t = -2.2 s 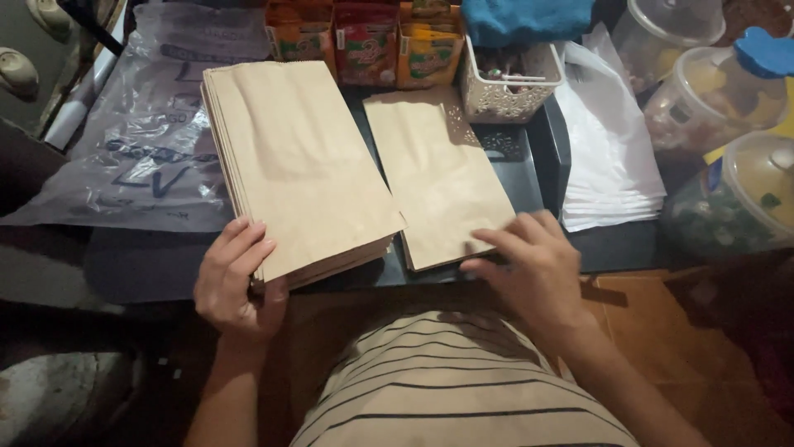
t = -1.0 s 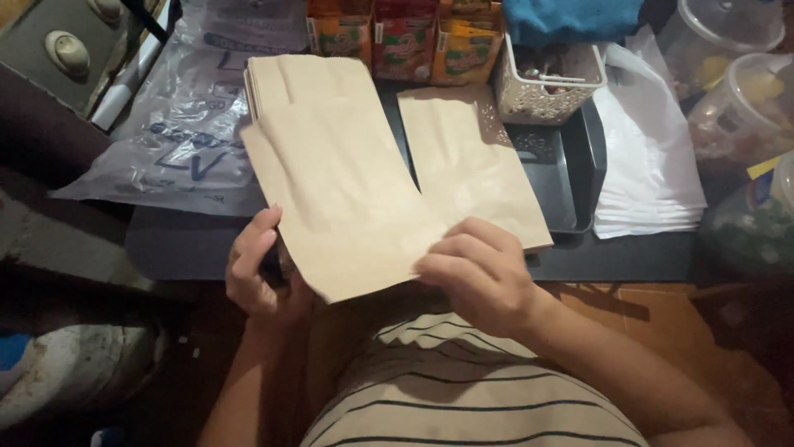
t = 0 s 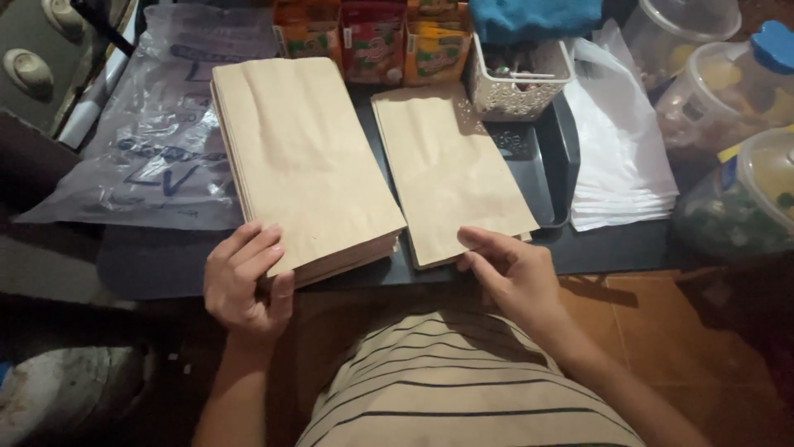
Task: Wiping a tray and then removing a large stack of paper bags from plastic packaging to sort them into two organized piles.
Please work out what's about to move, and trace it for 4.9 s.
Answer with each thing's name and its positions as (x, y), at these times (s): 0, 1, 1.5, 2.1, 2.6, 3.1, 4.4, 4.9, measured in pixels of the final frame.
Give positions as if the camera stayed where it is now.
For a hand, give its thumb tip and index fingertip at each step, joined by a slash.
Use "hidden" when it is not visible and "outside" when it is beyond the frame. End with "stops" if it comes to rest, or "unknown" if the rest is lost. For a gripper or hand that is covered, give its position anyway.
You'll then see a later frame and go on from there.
brown paper bag: (304, 161) (289, 194) (462, 167) (453, 172) (444, 172) (444, 172) hidden hidden
brown paper bag: hidden (309, 156) (309, 156) (309, 156) (309, 156) (296, 180) (450, 171) (446, 170)
brown paper bag: hidden hidden hidden hidden hidden (282, 83) (282, 83) (303, 174)
left hand: (298, 278)/(286, 248) (284, 265)/(188, 239) (296, 263)/(295, 239) (297, 263)/(294, 244) (291, 258)/(298, 261) (291, 257)/(159, 235) (308, 260)/(300, 248) (293, 255)/(258, 246)
right hand: (469, 258)/(462, 229) (365, 269)/(344, 271) (489, 281)/(485, 250) (478, 256)/(475, 236) (353, 283)/(343, 266) (387, 255)/(368, 242) (469, 255)/(467, 241) (338, 262)/(332, 257)

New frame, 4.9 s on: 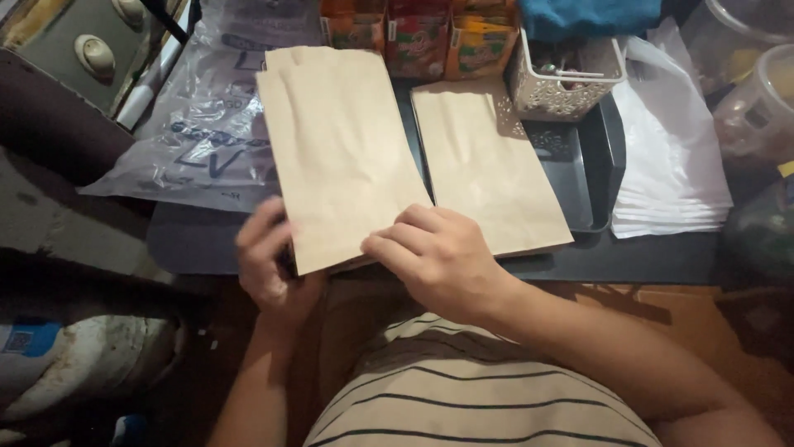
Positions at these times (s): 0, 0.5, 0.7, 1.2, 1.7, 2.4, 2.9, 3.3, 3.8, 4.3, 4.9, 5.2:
brown paper bag: (345, 161) (465, 134) (506, 153) (494, 167) (492, 165) (492, 165) hidden hidden hidden hidden hidden hidden
brown paper bag: hidden (351, 145) (351, 145) (351, 145) (351, 145) (342, 177) (497, 144) (503, 174) (487, 165) (482, 165) hidden hidden
brown paper bag: hidden hidden hidden hidden hidden (347, 146) (347, 146) (347, 146) (347, 146) (347, 146) (444, 121) (499, 178)
left hand: (327, 242)/(295, 231) (343, 251)/(317, 225) (338, 249)/(331, 232) (338, 249)/(332, 232) (336, 246)/(326, 249) (327, 257)/(233, 209) (334, 250)/(329, 229) (335, 249)/(331, 231) (334, 247)/(332, 232) (318, 244)/(324, 251) (322, 248)/(299, 208) (326, 245)/(326, 227)
right hand: (372, 250)/(366, 245) (535, 244)/(577, 201) (538, 258)/(543, 223) (515, 246)/(516, 223) (436, 263)/(434, 258) (441, 248)/(418, 237) (549, 269)/(553, 225) (525, 259)/(519, 242) (501, 247)/(508, 242) (358, 261)/(368, 239) (495, 248)/(510, 186) (521, 267)/(514, 224)

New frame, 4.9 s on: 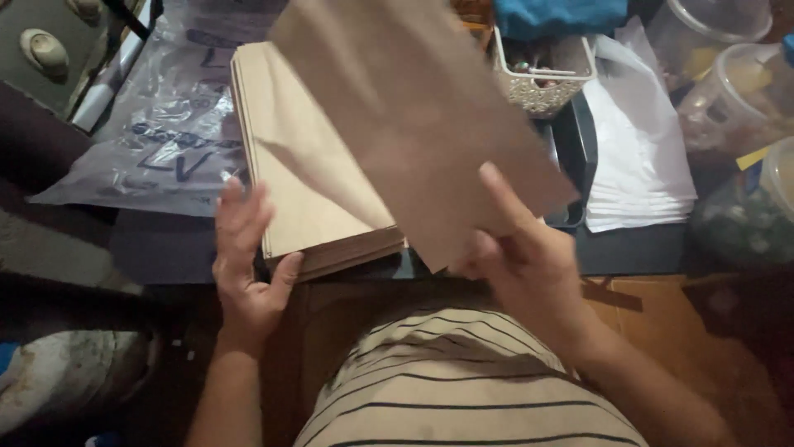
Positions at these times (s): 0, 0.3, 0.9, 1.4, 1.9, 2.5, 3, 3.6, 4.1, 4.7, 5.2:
brown paper bag: (419, 118) (476, 175) (464, 166) (464, 160) (464, 160) hidden hidden hidden hidden hidden hidden
brown paper bag: (308, 155) (308, 155) (308, 155) (315, 149) (428, 134) (474, 167) (468, 158) (468, 158) hidden hidden hidden
brown paper bag: hidden hidden hidden hidden (328, 144) (328, 144) (328, 144) (331, 166) (483, 175) (472, 163) (468, 160)
left hand: (297, 251)/(269, 211) (300, 249)/(299, 230) (308, 248)/(302, 244) (304, 250)/(258, 230) (306, 249)/(251, 202) (312, 247)/(310, 233) (312, 248)/(315, 250) (309, 248)/(195, 199) (306, 248)/(311, 231) (320, 257)/(314, 246) (313, 253)/(295, 236)
right hand: (473, 246)/(486, 184) (500, 264)/(492, 221) (481, 249)/(476, 238) (352, 240)/(344, 226) (488, 251)/(516, 220) (478, 251)/(476, 226) (396, 263)/(387, 243) (448, 246)/(431, 238) (507, 264)/(502, 244) (481, 247)/(477, 240) (352, 247)/(342, 236)

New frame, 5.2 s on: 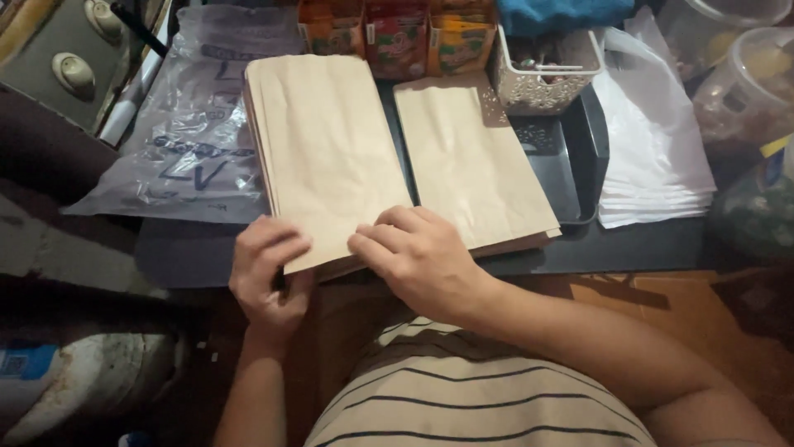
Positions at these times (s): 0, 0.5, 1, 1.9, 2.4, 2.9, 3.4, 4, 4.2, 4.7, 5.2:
brown paper bag: (330, 159) (465, 147) (488, 167) (469, 164) (469, 164) (469, 164) hidden hidden hidden hidden hidden
brown paper bag: hidden (333, 157) (333, 157) (333, 157) (333, 157) (324, 179) (488, 161) (473, 163) stops
left hand: (324, 256)/(307, 240) (326, 264)/(292, 221) (327, 255)/(320, 242) (330, 259)/(323, 246) (325, 258)/(321, 255) (316, 266)/(252, 238) (328, 263)/(318, 238) (329, 258)/(322, 250) (334, 267)/(323, 252) (333, 266)/(323, 262) (334, 274)/(276, 222)
right hand: (361, 249)/(350, 239) (504, 256)/(520, 201) (521, 247)/(515, 208) (464, 270)/(457, 230) (469, 262)/(475, 211) (359, 262)/(348, 245) (531, 264)/(527, 213) (503, 252)/(499, 228) (473, 248)/(463, 236) (339, 266)/(344, 245) (362, 253)/(358, 254)

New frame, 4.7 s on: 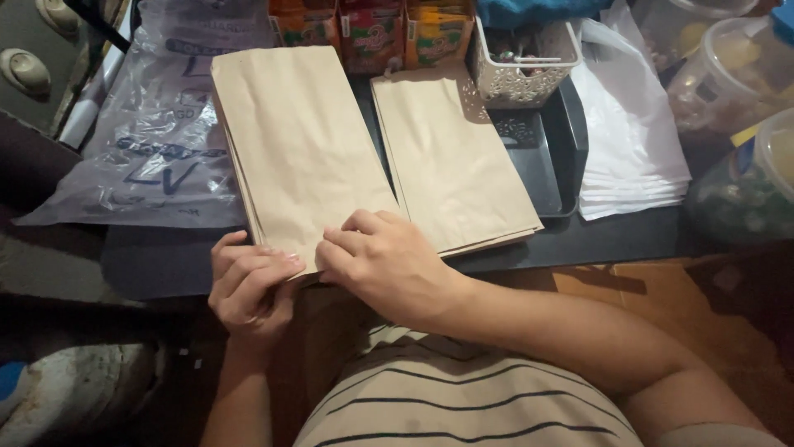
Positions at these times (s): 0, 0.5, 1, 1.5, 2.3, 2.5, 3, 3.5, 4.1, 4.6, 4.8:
brown paper bag: (306, 156) (309, 165) (403, 97) (474, 163) (454, 157) (454, 157) (454, 157) hidden hidden hidden hidden
brown paper bag: hidden hidden (313, 159) (313, 159) (313, 159) (313, 159) (301, 152) (470, 163) (466, 156) stops
left hand: (313, 269)/(303, 266) (313, 279)/(249, 227) (301, 276)/(295, 243) (305, 277)/(297, 243) (307, 270)/(302, 261) (300, 267)/(297, 266) (295, 266)/(245, 245) (299, 258)/(296, 243) (294, 269)/(294, 248) (291, 269)/(292, 248) (299, 262)/(295, 245)
right hand: (319, 270)/(323, 248) (342, 256)/(337, 256) (483, 237)/(471, 210) (496, 257)/(485, 238) (451, 245)/(439, 237) (351, 258)/(347, 228) (392, 235)/(383, 219) (490, 251)/(478, 216) (479, 267)/(487, 229) (426, 293)/(398, 198) (423, 289)/(396, 202)

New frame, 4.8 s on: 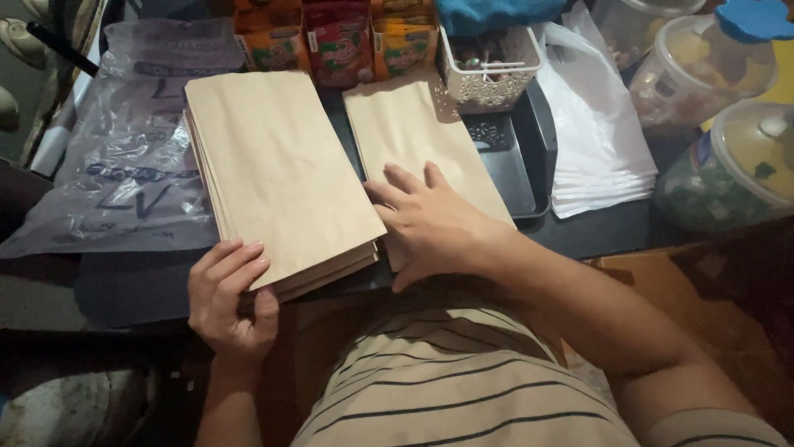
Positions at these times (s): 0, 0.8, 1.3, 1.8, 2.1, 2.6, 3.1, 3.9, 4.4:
brown paper bag: (282, 173) (282, 173) (275, 167) (273, 206) (379, 141) (429, 171) (425, 168) (419, 163) hidden
brown paper bag: hidden hidden hidden (280, 176) (280, 176) (280, 176) (280, 176) (274, 164) (436, 178)
left hand: (272, 277)/(268, 260) (282, 281)/(273, 262) (285, 280)/(277, 273) (265, 266)/(225, 249) (279, 286)/(257, 252) (278, 281)/(262, 253) (280, 282)/(268, 261) (262, 271)/(201, 234) (281, 272)/(274, 255)
right hand: (404, 296)/(371, 211) (341, 273)/(335, 214) (306, 270)/(308, 263) (307, 290)/(308, 290) (467, 229)/(449, 211) (469, 249)/(465, 227) (473, 243)/(471, 236) (366, 244)/(344, 219) (476, 256)/(460, 226)

